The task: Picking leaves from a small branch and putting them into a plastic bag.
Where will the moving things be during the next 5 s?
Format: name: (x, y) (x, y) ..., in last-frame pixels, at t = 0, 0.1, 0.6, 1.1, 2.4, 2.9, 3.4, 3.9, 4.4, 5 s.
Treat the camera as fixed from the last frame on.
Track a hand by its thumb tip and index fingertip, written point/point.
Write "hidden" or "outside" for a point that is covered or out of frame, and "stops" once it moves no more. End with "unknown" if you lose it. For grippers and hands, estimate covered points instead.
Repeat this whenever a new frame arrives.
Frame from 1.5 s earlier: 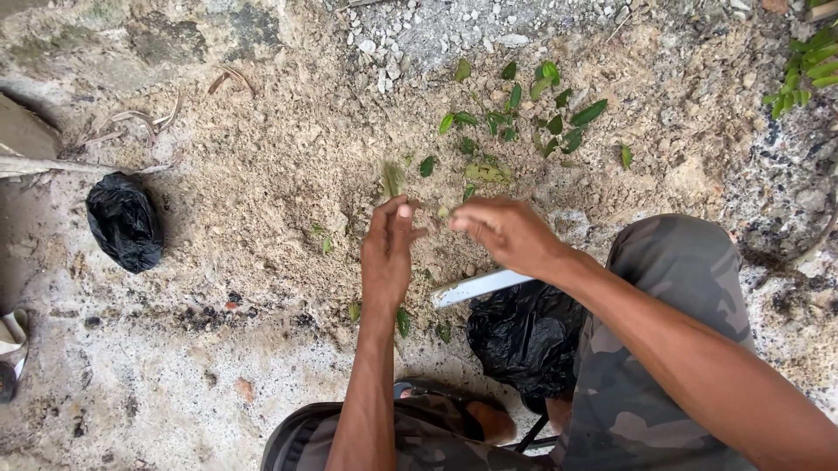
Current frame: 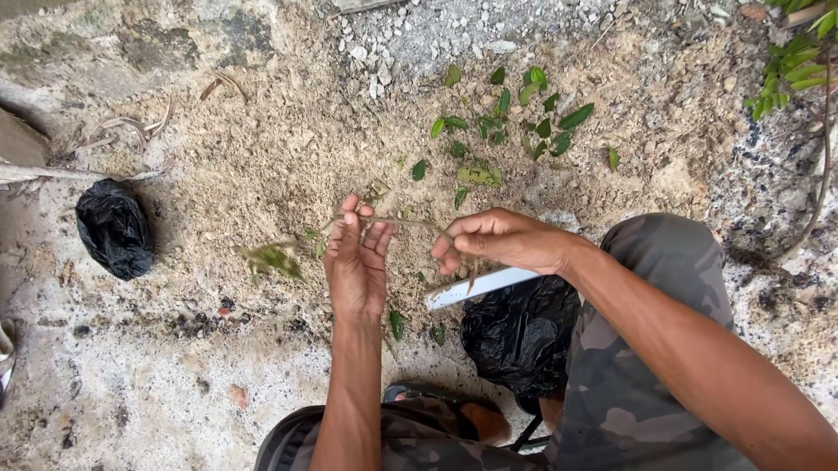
leafy branch: (343, 218) (326, 219) (310, 212) (264, 210) (248, 220) (262, 190) (275, 161) (351, 140) (392, 99) (320, 128)
short bare twig: hidden hidden hidden hidden hidden hidden hidden (544, 69) (594, 58) (580, 53)
left hand: (349, 221)/(353, 202) (349, 221)/(350, 203) (342, 219)/(340, 206) (345, 218)/(340, 219) (339, 222)/(331, 226) unknown
right hand: (456, 246)/(437, 259) (453, 267)/(437, 278) (449, 273)/(447, 267) (449, 249)/(454, 243) (442, 271)/(441, 263) (440, 231)/(433, 229) (448, 223)/(450, 213) (522, 80)/(515, 73) (587, 67)/(581, 59) (601, 51)/(598, 52)

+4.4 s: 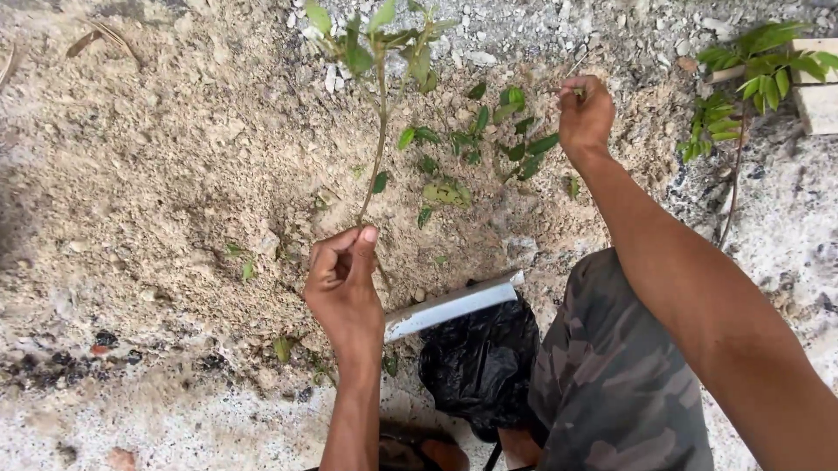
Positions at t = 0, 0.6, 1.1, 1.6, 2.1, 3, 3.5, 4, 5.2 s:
leafy branch: (382, 111) (278, 135) (274, 130) (261, 128) (244, 128) (261, 135) (210, 165) (192, 158) (245, 148)
short bare twig: (574, 92) (554, 82) (551, 92) (545, 102) (558, 103) (569, 110) (557, 130) (423, 179) hidden
left hand: (368, 237)/(365, 234) (355, 227)/(348, 220) (356, 219)/(349, 213) (354, 220)/(346, 215) (348, 228)/(342, 224) (366, 241)/(361, 240) (343, 262)/(338, 255) (322, 252)/(320, 246) (303, 215)/(299, 209)
right hand: (565, 99)/(562, 90) (574, 83)/(574, 84) (569, 88)/(567, 91) (551, 111)/(549, 109) (563, 120)/(560, 104) (583, 113)/(595, 107) (538, 149)/(535, 149) (420, 195)/(415, 194) (398, 191)/(401, 200)

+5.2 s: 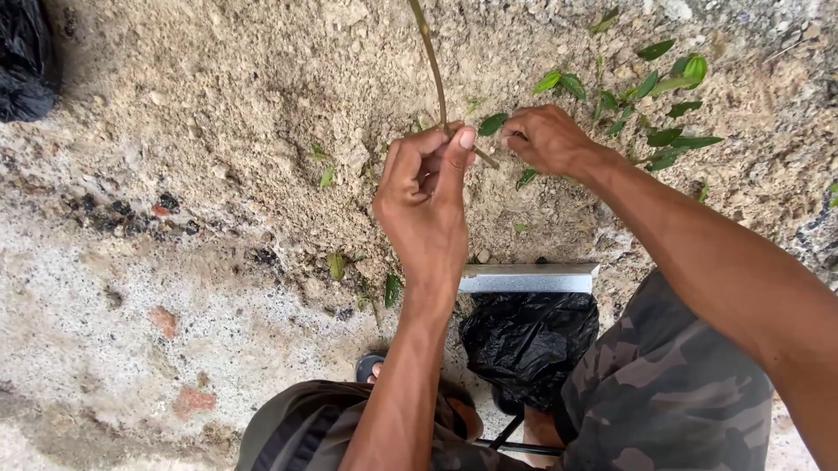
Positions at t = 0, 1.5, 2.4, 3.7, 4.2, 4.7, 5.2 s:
leafy branch: (426, 37) (410, 48) (426, 44) (451, 18) (443, 31) (432, 25) (429, 34)
short bare twig: hidden hidden hidden (577, 71) (542, 61) (512, 53) (512, 51)
left hand: (458, 141)/(456, 132) (460, 172)/(457, 160) (465, 159)/(461, 148) (478, 172)/(466, 169) (467, 152)/(458, 143) (458, 136)/(452, 131) (461, 161)/(449, 154)
right hand: (510, 140)/(509, 150) (513, 155)/(507, 144) (506, 151)/(498, 153) (586, 76)/(587, 86) (539, 68)/(537, 76) (541, 60)/(527, 79) (535, 57)/(535, 77)

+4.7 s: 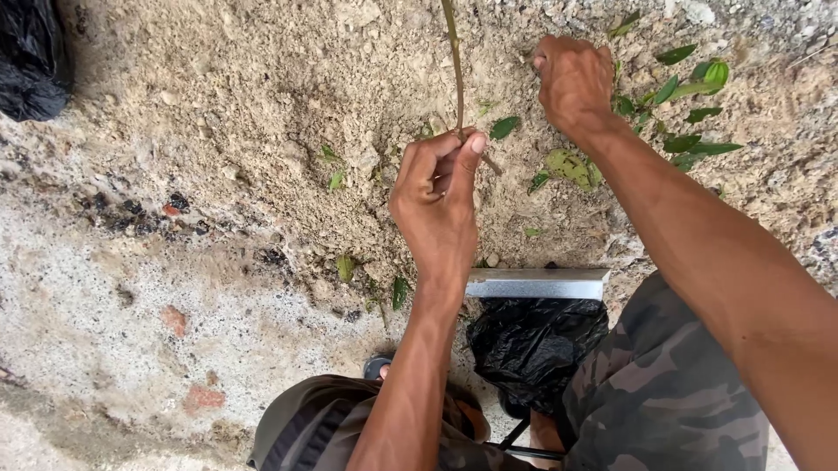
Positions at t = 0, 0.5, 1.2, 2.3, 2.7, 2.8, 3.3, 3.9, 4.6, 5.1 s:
leafy branch: (453, 33) (451, 44) (444, 38) (413, 30) (431, 32) (423, 27) (424, 32) (417, 47) (419, 31) (414, 29)
short bare twig: (529, 56) (530, 55) (537, 78) (524, 75) (534, 73) (533, 72) (523, 67) (529, 80) (527, 80) (550, 47)
left hand: (476, 147)/(470, 141) (480, 174)/(467, 165) (476, 170)/(468, 164) (465, 169)/(455, 162) (468, 162)/(461, 157) (467, 160)/(460, 157) (466, 159)/(459, 153) (469, 188)/(460, 176) (462, 160)/(453, 153) (463, 164)/(455, 159)
right hand: (559, 64)/(544, 83) (554, 61)/(553, 81) (558, 88)/(554, 114) (534, 82)/(539, 89) (553, 83)/(547, 76) (554, 83)/(547, 83) (562, 87)/(543, 87) (546, 84)/(547, 89) (558, 100)/(550, 100) (569, 62)/(565, 60)

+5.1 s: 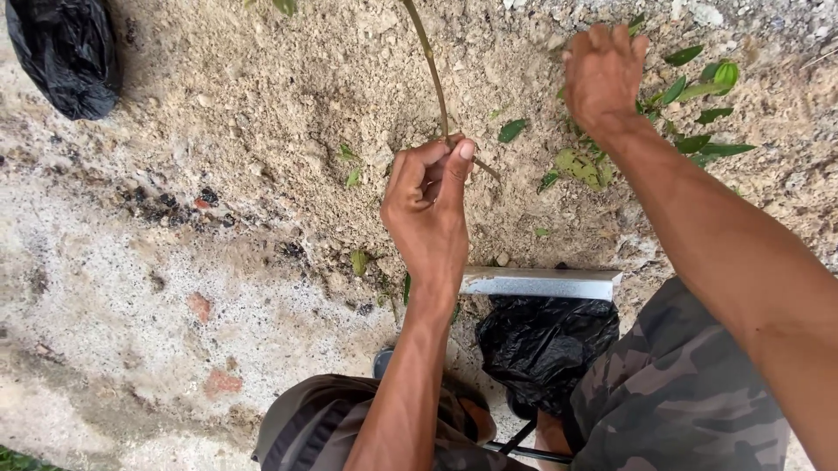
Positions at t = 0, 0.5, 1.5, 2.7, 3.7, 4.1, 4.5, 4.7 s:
leafy branch: (420, 29) (415, 28) outside (605, 63) (557, 64) (550, 57) (528, 37) (549, 45)
short bare twig: (558, 51) (536, 85) hidden hidden hidden hidden hidden hidden
left hand: (465, 153)/(458, 149) (467, 161)/(458, 153) (597, 198)/(588, 176) (559, 205)/(569, 187) (542, 174)/(537, 159) (539, 172)/(533, 160) (526, 178)/(519, 160) (537, 185)/(530, 169)
right hand: (576, 65)/(573, 64) (571, 93)/(557, 103) (672, 196)/(665, 193) (742, 145)/(735, 153) (743, 134)/(731, 136) (724, 138)/(729, 132) (773, 122)/(761, 127) (752, 132)/(742, 136)

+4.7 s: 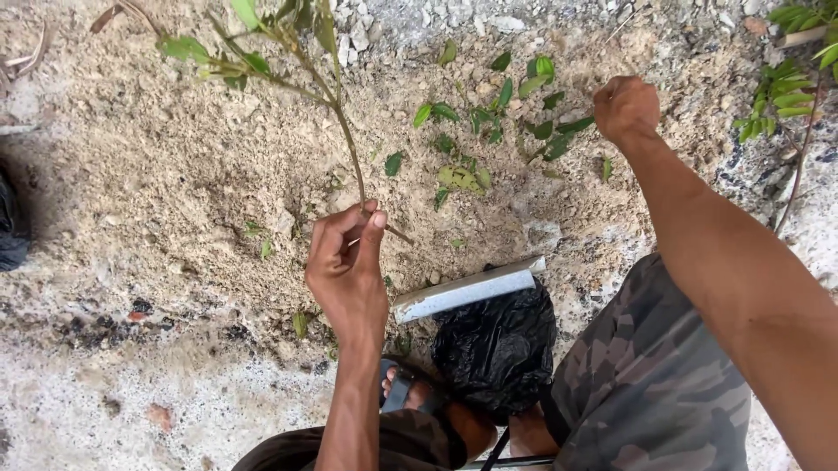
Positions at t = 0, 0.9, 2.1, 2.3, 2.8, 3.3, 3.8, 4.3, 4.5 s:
leafy branch: (337, 106) (370, 140) (371, 125) (367, 121) (363, 118) (367, 120) (365, 117) (356, 110) (357, 112)
short bare twig: hidden hidden hidden hidden (621, 33) (576, 105) (576, 101) (596, 77) (577, 93)
left hand: (379, 221)/(369, 209) (390, 206)/(383, 196) (394, 215)/(386, 204) (394, 213)/(385, 201) (391, 211)/(384, 200) (395, 214)/(387, 203) (395, 214)/(387, 203) (390, 211)/(381, 200) (389, 211)/(380, 199)
right hand: (604, 101)/(598, 107) (584, 113)/(587, 119) (601, 108)/(591, 114) (596, 109)/(587, 112) (620, 56)/(619, 61) (592, 104)/(588, 106) (589, 97)/(580, 106) (619, 78)/(608, 77) (593, 91)/(586, 99)

